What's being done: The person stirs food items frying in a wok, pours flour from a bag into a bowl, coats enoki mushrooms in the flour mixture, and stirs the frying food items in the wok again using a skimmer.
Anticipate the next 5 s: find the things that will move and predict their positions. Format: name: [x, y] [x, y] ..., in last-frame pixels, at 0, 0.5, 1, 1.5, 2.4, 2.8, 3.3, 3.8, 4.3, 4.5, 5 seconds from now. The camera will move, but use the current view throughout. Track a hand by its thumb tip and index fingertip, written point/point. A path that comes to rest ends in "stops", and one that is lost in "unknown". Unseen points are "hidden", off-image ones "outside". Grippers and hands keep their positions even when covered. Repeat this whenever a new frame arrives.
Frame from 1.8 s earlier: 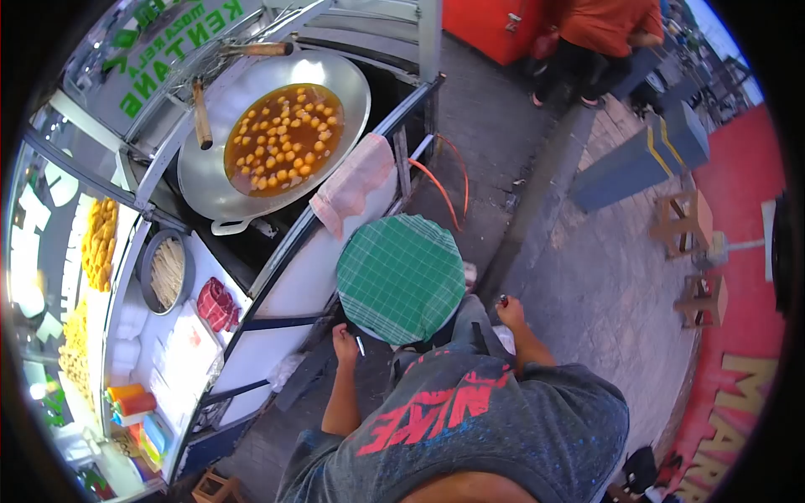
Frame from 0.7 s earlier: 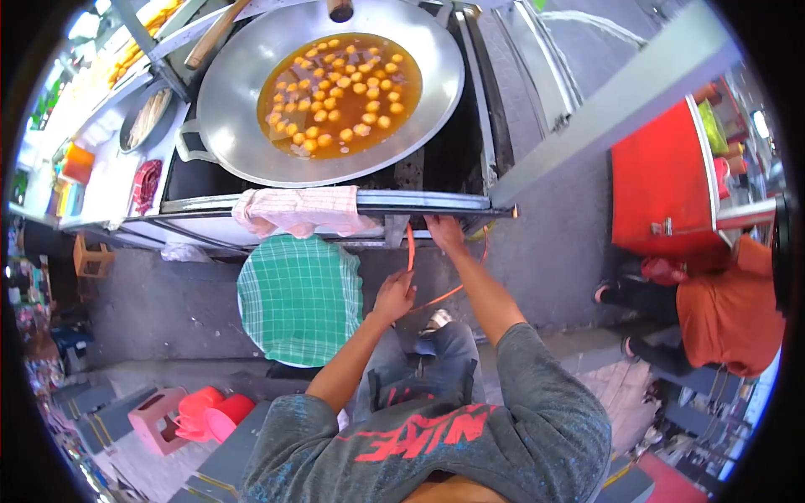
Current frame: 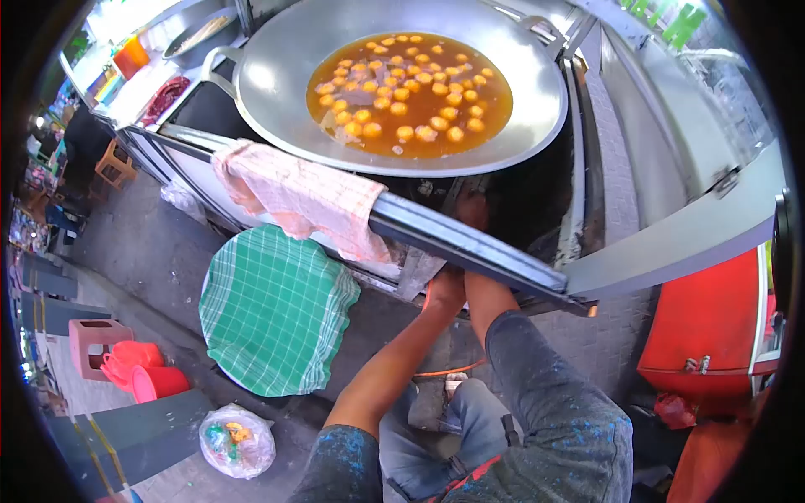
small red lighter: hidden hidden hidden hidden hidden hidden hidden hidden [490, 303] [487, 318] [459, 372]
left hand: [465, 288]/[461, 269] [451, 275]/[447, 260] [449, 274]/[446, 265] [451, 275]/[448, 267] [452, 274]/[450, 271] [453, 277]/[452, 272] [460, 275]/[460, 259] [465, 271]/[464, 250] [463, 277]/[467, 259] [463, 276]/[467, 259] [421, 377]/[413, 350]
right hand: [465, 187]/[469, 204] [477, 197]/[480, 204] [479, 199]/[483, 204] [479, 200]/[484, 204] [477, 197]/[482, 200] [474, 195]/[481, 197] [471, 189]/[477, 191] [477, 243]/[479, 242] [479, 305]/[479, 300] [474, 322]/[475, 317] [452, 406]/[447, 394]

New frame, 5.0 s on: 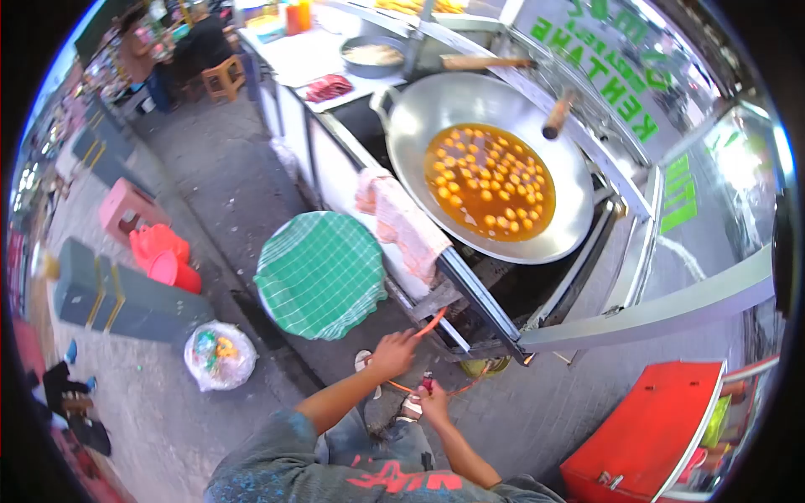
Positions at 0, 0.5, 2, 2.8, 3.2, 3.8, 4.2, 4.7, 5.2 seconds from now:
small red lighter: [426, 384] [328, 147] [313, 42] stops
wire skimmer with dark wooden handle: [566, 98] [566, 98] [552, 88] [507, 194] [456, 147] [441, 189] [532, 212] [458, 154] [431, 187]
left hand: [413, 356]/[417, 338] [251, 387]/[246, 384] [242, 311]/[241, 318] [226, 349]/[229, 354] [231, 311]/[234, 316] [242, 310]/[244, 320] [239, 324]/[236, 334] [230, 322]/[235, 331] [245, 310]/[247, 316]
right hand: [420, 386]/[420, 379] [285, 114]/[280, 116] [508, 137]/[537, 129] [481, 205]/[486, 206] [431, 171]/[436, 167] [441, 257]/[438, 208] [516, 247]/[522, 233] [434, 171]/[439, 170] [425, 245]/[429, 201]

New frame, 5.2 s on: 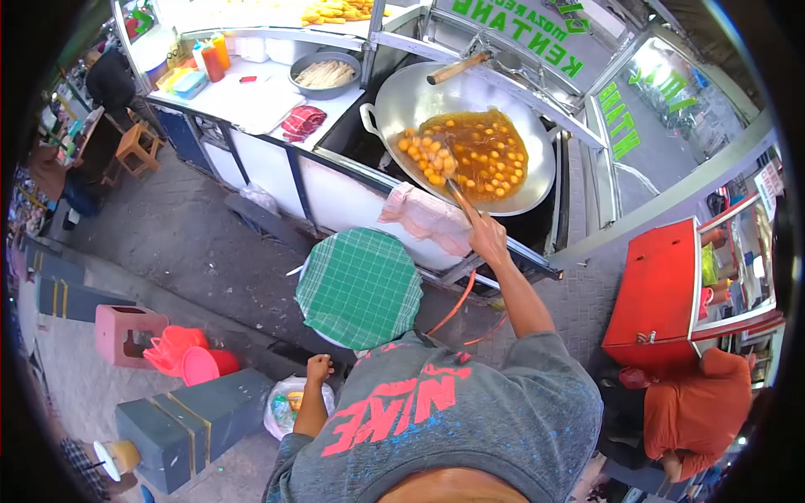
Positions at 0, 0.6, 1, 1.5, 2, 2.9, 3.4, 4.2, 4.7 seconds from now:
wire skimmer with dark wooden handle: [452, 184] [514, 172] [452, 141] [444, 169] [514, 203] [510, 132] [467, 163] [515, 201] [494, 145]
right hand: [479, 231]/[470, 199] [515, 201]/[518, 195] [445, 169]/[448, 165] [466, 217]/[460, 189] [560, 224]/[548, 214] [541, 161]/[535, 153] [471, 188]/[473, 181] [541, 224]/[525, 208] [509, 169]/[510, 164]

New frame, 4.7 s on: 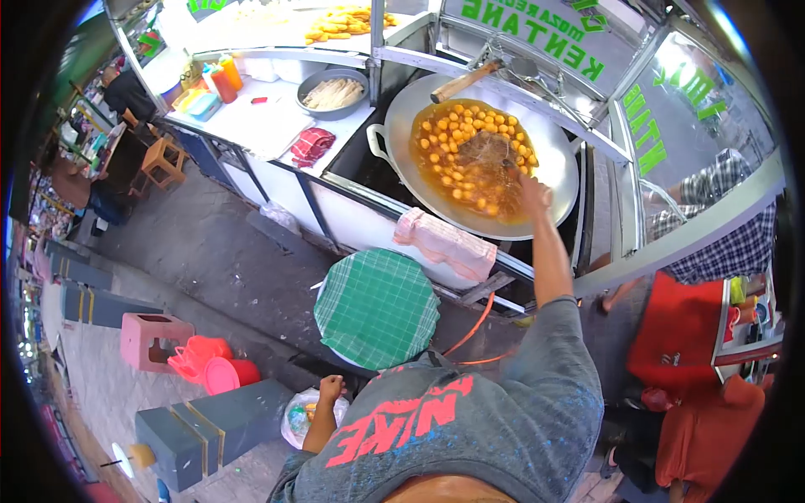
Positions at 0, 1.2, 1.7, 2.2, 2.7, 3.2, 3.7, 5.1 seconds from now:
wire skimmer with dark wooden handle: [508, 165] [555, 109] [543, 84] [554, 133] [525, 247] [517, 232] [499, 209] [493, 231]
wire skimmer with light wooden handle: [494, 65] [494, 65] [494, 65] [494, 65] [494, 65] [499, 34] [490, 94] [483, 244]
metal spatula: [543, 83] [543, 83] [543, 83] [543, 83] [543, 83] [549, 36] [575, 101] [518, 216]
left hand: [341, 376]/[343, 377] [348, 393]/[352, 406] [360, 415]/[363, 415] [392, 166]/[386, 164] [465, 96]/[451, 91] [477, 78]/[455, 77] [455, 170]/[427, 173] [463, 292]/[442, 287]
right hand: [525, 190]/[526, 185] [546, 186]/[561, 167] [532, 104]/[533, 107] [544, 223]/[567, 199] [527, 327]/[545, 302] [521, 315]/[537, 289] [496, 284]/[503, 261] [505, 226]/[487, 231]

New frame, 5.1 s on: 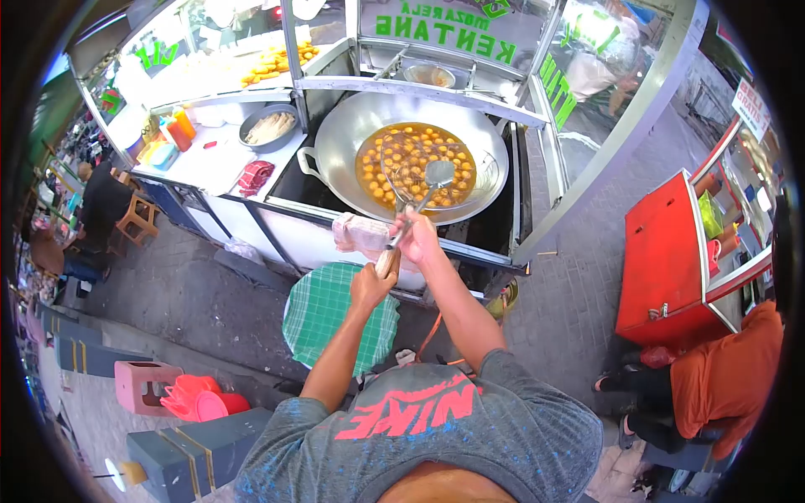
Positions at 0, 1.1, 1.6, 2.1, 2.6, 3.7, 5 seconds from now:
wire skimmer with dark wooden handle: [405, 211] hidden [399, 217] [432, 206] [479, 180] [381, 170] [391, 160]
wire skimmer with light wooden handle: [400, 226] [401, 208] [393, 211] [385, 96] [398, 71] stops
metal spatula: [429, 194] [449, 82] [449, 82] [449, 82] [449, 82] hidden hidden
left hand: [392, 275]/[375, 275] [395, 272]/[379, 272] [388, 271]/[381, 281] [370, 161]/[355, 162] [385, 104]/[368, 103] [342, 434]/[350, 442] [337, 434]/[342, 439]
right hand: [413, 204]/[400, 213] [493, 127]/[495, 118] [395, 246]/[394, 247] [438, 265]/[447, 248] [488, 235]/[500, 205] [402, 200]/[392, 174] [388, 183]/[391, 179]

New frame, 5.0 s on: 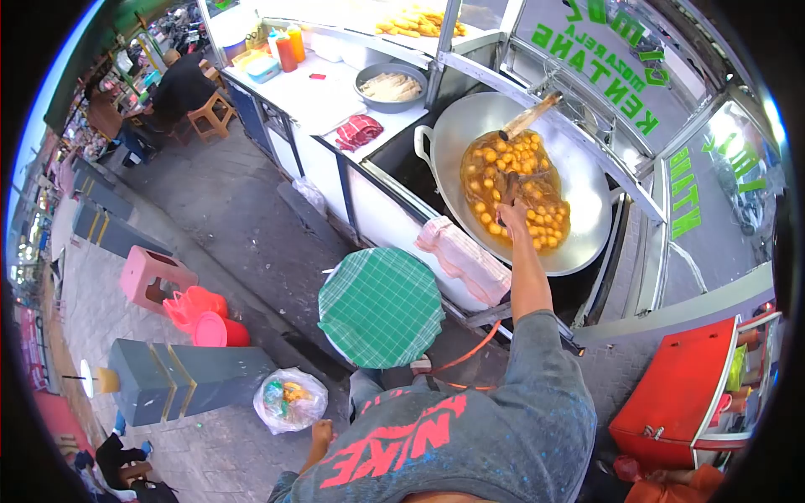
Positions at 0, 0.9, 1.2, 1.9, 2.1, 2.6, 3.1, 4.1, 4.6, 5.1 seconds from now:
wire skimmer with dark wooden handle: [512, 185] [553, 244] [584, 209] [532, 159] [543, 158] [546, 156] [538, 153] [534, 216] [565, 280] [539, 212]
left hand: [330, 419]/[333, 424] [350, 379]/[352, 381] [341, 392]/[343, 394] [335, 418]/[337, 421] [334, 417]/[336, 420] [334, 414]/[336, 417] [338, 410]/[340, 414] [344, 390]/[346, 393] [352, 383]/[352, 386] [343, 394]/[345, 396]
right hand: [498, 206]/[503, 204] [570, 309]/[571, 284] [575, 248]/[588, 233] [526, 188]/[535, 178] [534, 185]/[544, 175] [538, 181]/[546, 172] [534, 176]/[539, 173] [556, 255]/[554, 233] [605, 317]/[596, 301] [542, 237]/[545, 233]

